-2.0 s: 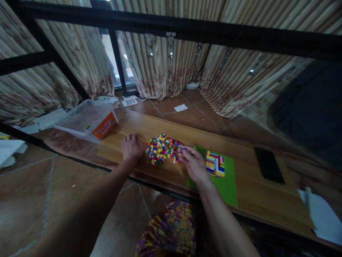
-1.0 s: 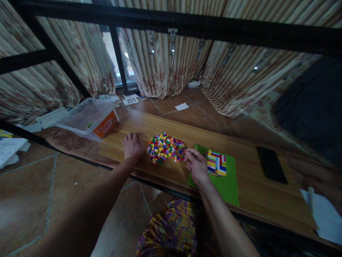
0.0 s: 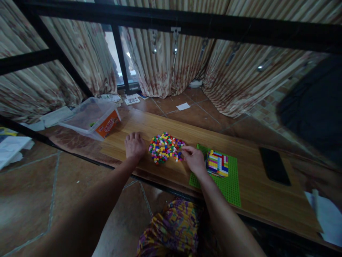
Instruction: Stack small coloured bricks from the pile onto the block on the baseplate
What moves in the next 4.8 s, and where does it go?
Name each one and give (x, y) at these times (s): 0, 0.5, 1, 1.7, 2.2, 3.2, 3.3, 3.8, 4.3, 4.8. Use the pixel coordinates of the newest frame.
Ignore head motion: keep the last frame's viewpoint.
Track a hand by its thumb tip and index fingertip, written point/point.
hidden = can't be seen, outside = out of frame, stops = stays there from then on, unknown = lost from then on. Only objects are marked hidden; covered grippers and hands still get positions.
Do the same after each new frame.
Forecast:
small yellow brick: hidden hidden hidden (204, 157) (219, 150) (213, 152) stops
right hand: (183, 151)/(180, 149) (174, 155)/(168, 153) (168, 157)/(165, 156) (205, 161)/(201, 155) (221, 153)/(215, 148) (214, 154)/(211, 150) (213, 154)/(211, 150) (219, 148)/(214, 148) (213, 149)/(211, 150) (213, 149)/(212, 151)

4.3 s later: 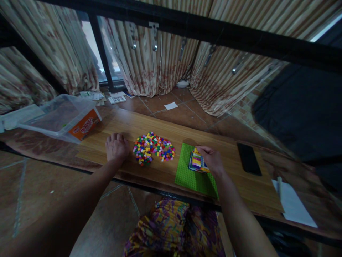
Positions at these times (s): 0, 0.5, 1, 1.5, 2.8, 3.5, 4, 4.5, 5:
small blue brick: hidden hidden hidden hidden (186, 151) (207, 154) (199, 154) (197, 156) (198, 153)
right hand: (197, 148)/(195, 149) (197, 147)/(196, 149) (187, 159)/(183, 157) (170, 157)/(166, 155) (189, 150)/(186, 149) (209, 156)/(209, 152) (199, 154)/(197, 153) stops

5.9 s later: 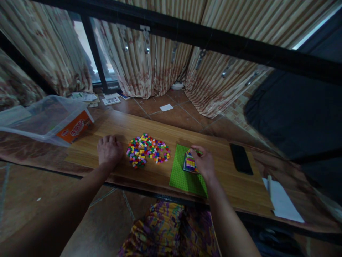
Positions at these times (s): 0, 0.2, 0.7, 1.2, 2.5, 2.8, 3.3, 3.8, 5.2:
small purple brick: hidden hidden hidden hidden hidden (161, 151) (186, 166) (191, 157) (191, 155)
right hand: (191, 149)/(190, 148) (190, 150)/(188, 150) (189, 150)/(188, 150) (196, 154)/(193, 153) (161, 154)/(159, 154) (162, 153)/(157, 151) (184, 167)/(184, 163) (192, 157)/(190, 157) (190, 152)/(190, 151)

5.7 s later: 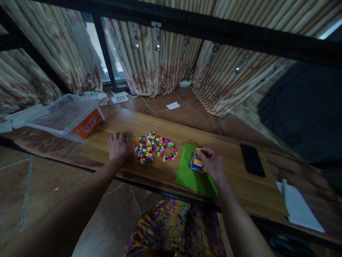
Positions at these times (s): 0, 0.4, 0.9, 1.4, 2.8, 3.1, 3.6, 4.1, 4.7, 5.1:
long yellow brick: hidden hidden hidden hidden hidden hidden (158, 141) (162, 165) (164, 170) (159, 166)
left hand: (127, 139)/(126, 137) (127, 139)/(126, 137) (126, 139)/(126, 137) (127, 139)/(126, 137) (127, 139)/(126, 137) (127, 140)/(126, 137) (126, 138)/(127, 136) (162, 169)/(162, 171) (166, 172)/(166, 178) (161, 165)/(161, 171)
right hand: (197, 151)/(198, 151) (211, 149)/(207, 150) (174, 173)/(170, 169) (168, 163)/(166, 161) (159, 142)/(154, 142) (158, 143)/(155, 143) (160, 143)/(157, 142) (164, 166)/(164, 164) (164, 172)/(163, 172) (164, 163)/(163, 164)

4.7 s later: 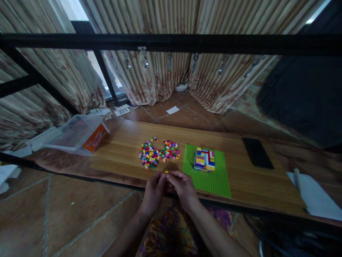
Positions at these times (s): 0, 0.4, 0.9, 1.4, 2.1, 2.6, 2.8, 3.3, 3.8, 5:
long yellow brick: (167, 172) (162, 169) (162, 162) stops
small lavender brick: hidden hidden hidden hidden (169, 144) (206, 158) (203, 157) (199, 154) (186, 162) (199, 155)
left hand: (169, 174)/(170, 180) (164, 168)/(165, 174) (161, 167)/(162, 166) (161, 167)/(163, 166) (161, 167)/(163, 166) (161, 166)/(162, 165) (160, 167)/(161, 165) (161, 167)/(162, 165) (167, 169)/(168, 166) (199, 158)/(199, 153)
right hand: (167, 174)/(167, 175) (167, 166)/(166, 167) (172, 157)/(168, 153) (174, 146)/(172, 146) (171, 146)/(168, 147) (209, 161)/(204, 158) (205, 158)/(200, 156) (200, 156)/(197, 156) (206, 155)/(202, 155) (218, 162)/(215, 161)

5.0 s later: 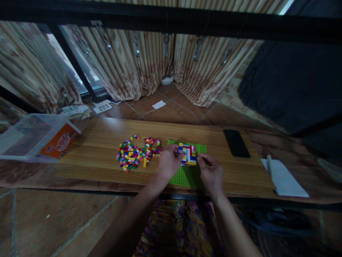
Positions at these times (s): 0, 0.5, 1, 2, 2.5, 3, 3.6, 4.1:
long yellow brick: (145, 163) (145, 163) (145, 163) (145, 163) (144, 163) (183, 166) (196, 149) (152, 167)
left hand: (181, 154)/(180, 149) (176, 150)/(179, 149) (178, 150)/(180, 148) (99, 156)/(97, 150) (103, 154)/(102, 150) stops
right hand: (199, 157)/(196, 156) (184, 148)/(188, 142) (183, 149)/(186, 143) (160, 176)/(157, 171) (143, 168)/(142, 162) (180, 168)/(179, 162) (197, 150)/(194, 148) (152, 169)/(149, 169)

